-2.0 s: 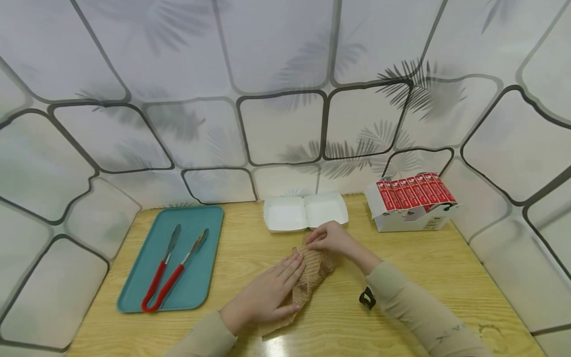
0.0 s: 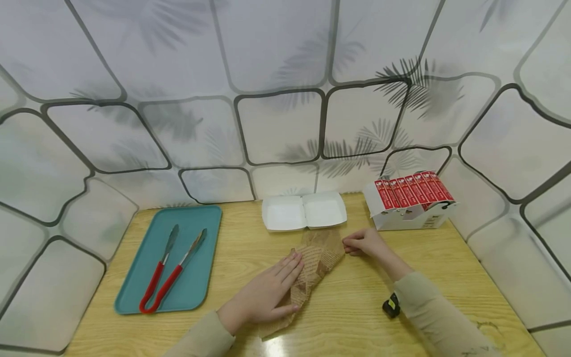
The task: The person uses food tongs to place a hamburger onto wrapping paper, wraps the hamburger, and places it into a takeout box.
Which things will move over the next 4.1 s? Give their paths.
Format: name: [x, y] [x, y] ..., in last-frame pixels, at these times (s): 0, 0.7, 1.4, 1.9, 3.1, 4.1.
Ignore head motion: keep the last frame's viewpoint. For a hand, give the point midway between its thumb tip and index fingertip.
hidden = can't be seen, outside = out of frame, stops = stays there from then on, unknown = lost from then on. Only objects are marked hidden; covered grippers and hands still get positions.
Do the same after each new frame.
hamburger in brown wrapping paper: [310, 269] [310, 268] [310, 268] [310, 268] [308, 270] [303, 278]
right hand: [344, 242] [340, 234] [333, 231] [331, 229] [318, 230] [300, 251]

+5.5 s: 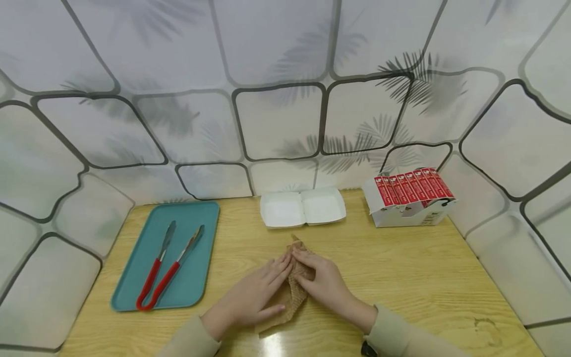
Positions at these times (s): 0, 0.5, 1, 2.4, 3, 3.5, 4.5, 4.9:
hamburger in brown wrapping paper: [296, 282] [295, 282] [297, 282] [296, 277] [298, 276] [297, 274] [298, 266] [301, 266]
left hand: [291, 283] [291, 288] [293, 288] [273, 299] [279, 300] [274, 297] [285, 262] [295, 252]
right hand: [294, 264] [294, 266] [300, 273] [308, 275] stops

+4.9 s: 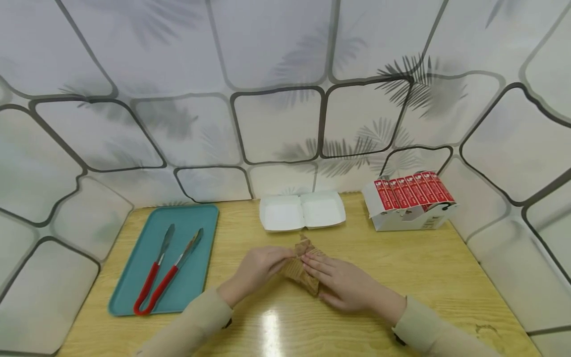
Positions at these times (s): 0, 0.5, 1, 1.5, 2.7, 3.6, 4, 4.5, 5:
hamburger in brown wrapping paper: [300, 270] [302, 270] [303, 272] [302, 274] [302, 271] [307, 267] [309, 268] stops
left hand: [293, 256] [307, 249] [309, 249] [308, 252] [302, 252] [305, 272] [307, 282] stops
right hand: [311, 279] [313, 280] [317, 275] [314, 279] [317, 282] [318, 283] [320, 279] [320, 272] [321, 269]

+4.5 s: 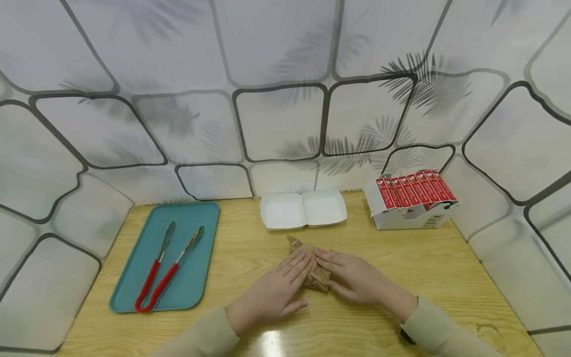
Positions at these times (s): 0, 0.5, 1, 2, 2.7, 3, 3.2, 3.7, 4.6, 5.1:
right hand: [322, 271] [323, 268] [324, 262] [361, 201] [379, 177] stops

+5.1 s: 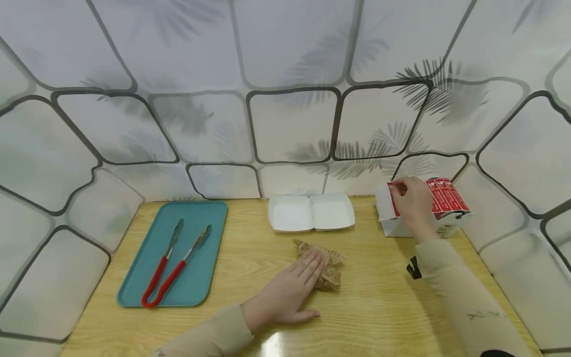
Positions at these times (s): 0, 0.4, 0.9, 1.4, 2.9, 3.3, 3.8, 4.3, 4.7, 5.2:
red sticker label: [394, 201] [389, 196] [375, 192] [360, 209] [315, 246] stops
right hand: [393, 184] [384, 185] [371, 185] [352, 196] [306, 241] [306, 240] [306, 242] [311, 242] [319, 248] [322, 255]

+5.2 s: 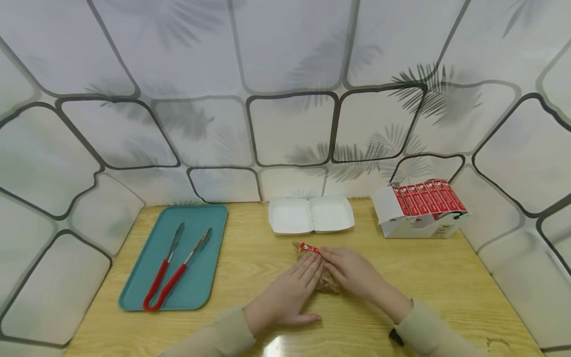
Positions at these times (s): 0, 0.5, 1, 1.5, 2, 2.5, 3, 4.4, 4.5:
hamburger in brown wrapping paper: [323, 274] [318, 276] [304, 272] [300, 271] [302, 273] stops
red sticker label: [310, 249] [303, 253] [303, 252] [298, 253] [301, 254] [306, 254] stops
left hand: [324, 290] [316, 282] [300, 269] [297, 269] unknown
right hand: [322, 257] [317, 260] [309, 260] [302, 263] [307, 263] [326, 256] [308, 235] [282, 231] [284, 233]

